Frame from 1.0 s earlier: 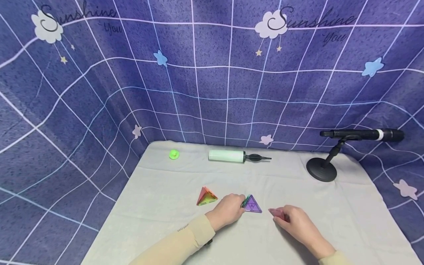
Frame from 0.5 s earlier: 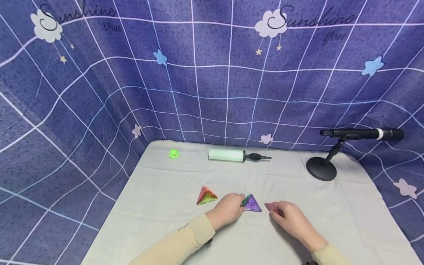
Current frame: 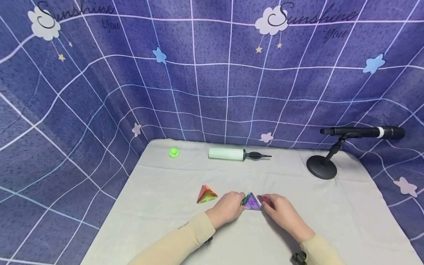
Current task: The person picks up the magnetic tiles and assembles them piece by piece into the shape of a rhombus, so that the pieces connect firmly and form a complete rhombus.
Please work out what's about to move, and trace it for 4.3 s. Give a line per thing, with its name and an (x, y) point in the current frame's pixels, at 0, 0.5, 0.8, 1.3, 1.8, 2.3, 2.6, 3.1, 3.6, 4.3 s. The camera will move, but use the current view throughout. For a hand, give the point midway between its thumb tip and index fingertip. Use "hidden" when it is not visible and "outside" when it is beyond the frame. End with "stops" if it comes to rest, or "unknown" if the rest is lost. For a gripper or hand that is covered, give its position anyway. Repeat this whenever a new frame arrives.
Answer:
pink triangular magnetic tile: (265, 200) (262, 198) (259, 197) (258, 199) stops
left hand: (240, 205) (239, 205) (239, 205) (239, 205) (240, 206) (240, 205) (240, 206) (237, 197) (212, 173) (201, 187)
right hand: (258, 201) (255, 199) (255, 202) (252, 198) (250, 199) (250, 198) (250, 199) (255, 197) (251, 194) (249, 196)

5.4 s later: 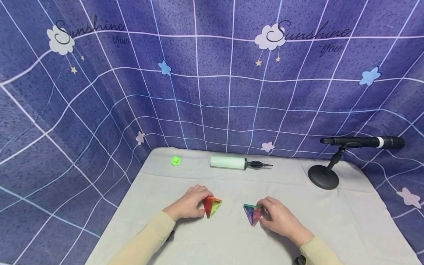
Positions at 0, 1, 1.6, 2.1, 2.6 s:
red, orange and yellow magnetic tile pyramid: (212, 205) (222, 208) (226, 208) stops
purple and green magnetic tile assembly: (251, 213) (246, 212) (242, 210) stops
pink triangular magnetic tile: (257, 214) (249, 214) (246, 212) stops
left hand: (204, 205) (215, 207) (222, 208) stops
right hand: (255, 212) (247, 213) (242, 210) stops

